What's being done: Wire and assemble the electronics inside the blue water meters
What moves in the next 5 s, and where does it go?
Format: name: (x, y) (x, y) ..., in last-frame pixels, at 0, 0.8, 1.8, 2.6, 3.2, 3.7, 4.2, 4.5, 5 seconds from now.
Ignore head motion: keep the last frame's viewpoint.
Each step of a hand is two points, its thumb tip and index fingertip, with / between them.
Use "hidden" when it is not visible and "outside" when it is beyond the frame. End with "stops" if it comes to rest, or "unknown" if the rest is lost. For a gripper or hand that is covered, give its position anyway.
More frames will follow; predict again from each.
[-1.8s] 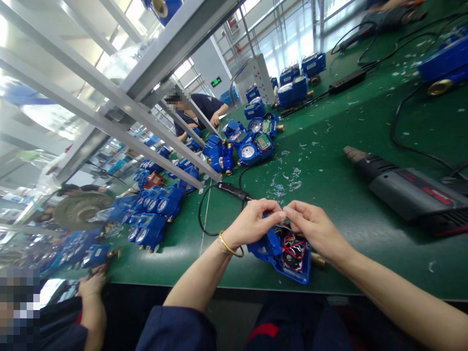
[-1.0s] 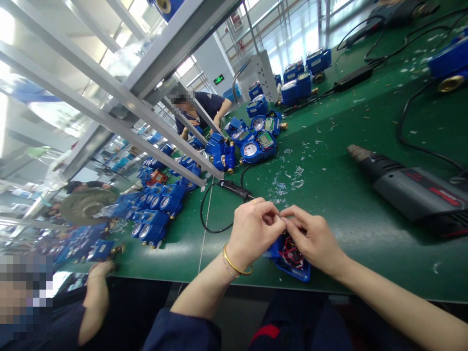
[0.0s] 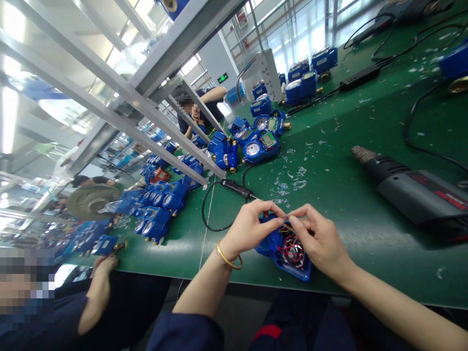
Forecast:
left hand: (285, 222)/(285, 221) (283, 216)/(284, 220) (286, 217)/(284, 222) (287, 217)/(283, 223) (284, 218)/(286, 222) (289, 219)/(284, 222) (292, 222)/(286, 225) (295, 221)/(286, 224) (292, 220)/(288, 222)

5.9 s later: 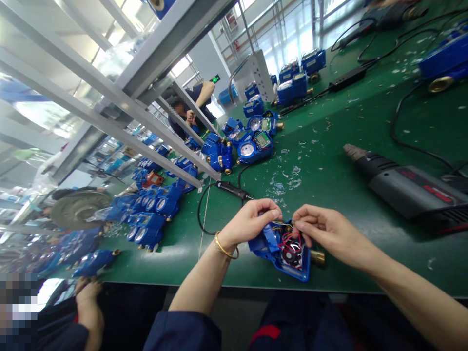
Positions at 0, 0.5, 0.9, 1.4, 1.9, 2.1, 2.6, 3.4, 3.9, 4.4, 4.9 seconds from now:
left hand: (286, 213)/(280, 220) (285, 212)/(279, 220) (283, 211)/(277, 220) (282, 215)/(279, 221) (279, 221)/(274, 226) (277, 220)/(275, 226) (279, 222)/(277, 222) (276, 230)/(275, 233) (278, 231)/(277, 233) (267, 227)/(270, 231) (274, 228)/(275, 233)
right hand: (294, 224)/(294, 227) (290, 225)/(292, 229) (294, 223)/(290, 224) (282, 223)/(283, 228) (287, 226)/(283, 229) (288, 225)/(282, 225) (287, 224)/(281, 225) (286, 238)/(278, 234) (284, 236)/(278, 239) (280, 234)/(278, 242) (281, 234)/(276, 238)

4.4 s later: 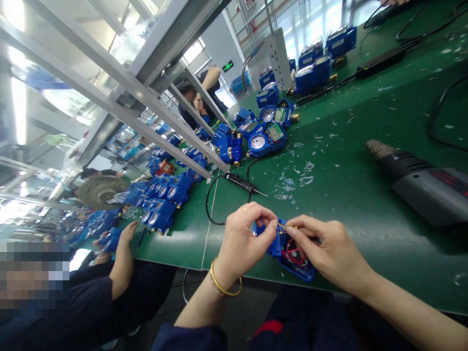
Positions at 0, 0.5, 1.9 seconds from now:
right hand: (287, 231)/(284, 239) (288, 232)/(282, 235) (295, 228)/(284, 223)

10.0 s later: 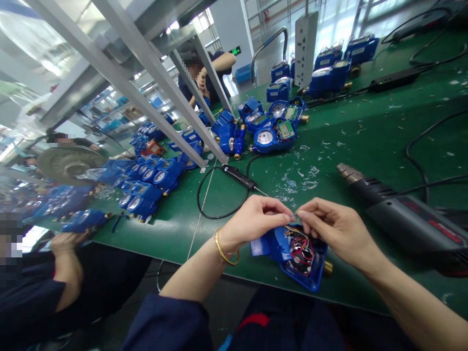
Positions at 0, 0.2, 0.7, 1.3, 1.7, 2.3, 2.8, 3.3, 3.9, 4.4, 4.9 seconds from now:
left hand: (296, 221)/(295, 223) (298, 221)/(294, 222) (303, 215)/(291, 224) (277, 190)/(274, 207) (288, 223)/(282, 228) (295, 224)/(288, 228) (294, 223)/(287, 229) (296, 226)/(295, 229) (306, 228)/(294, 230) (294, 227)/(291, 230) (295, 224)/(291, 227)
right hand: (296, 214)/(297, 222) (295, 216)/(297, 226) (295, 218)/(295, 228) (297, 215)/(297, 226) (290, 230)/(293, 234) (299, 211)/(315, 232) (295, 227)/(299, 237) (296, 221)/(306, 235) (297, 221)/(300, 231) (296, 221)/(303, 232) (298, 221)/(298, 229)

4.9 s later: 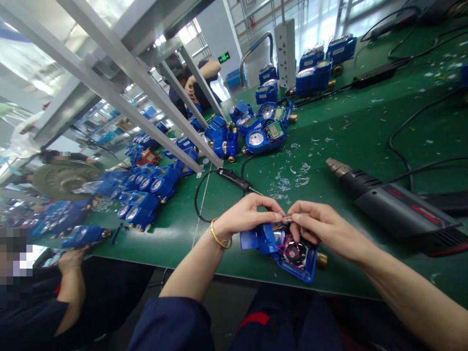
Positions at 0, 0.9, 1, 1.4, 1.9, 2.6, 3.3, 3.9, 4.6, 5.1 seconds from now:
left hand: (286, 220)/(283, 223) (290, 217)/(282, 224) (287, 215)/(282, 223) (287, 228)/(282, 228) (287, 220)/(282, 226) (287, 216)/(284, 224) (298, 224)/(287, 229) (296, 215)/(286, 227) (288, 211)/(283, 223) (288, 212)/(282, 224)
right hand: (288, 217)/(290, 224) (285, 222)/(289, 231) (284, 225)/(288, 231) (288, 214)/(291, 223) (285, 227)/(292, 236) (291, 219)/(295, 229) (290, 222)/(291, 229) (294, 223)/(286, 225) (295, 212)/(300, 224) (294, 212)/(297, 217)

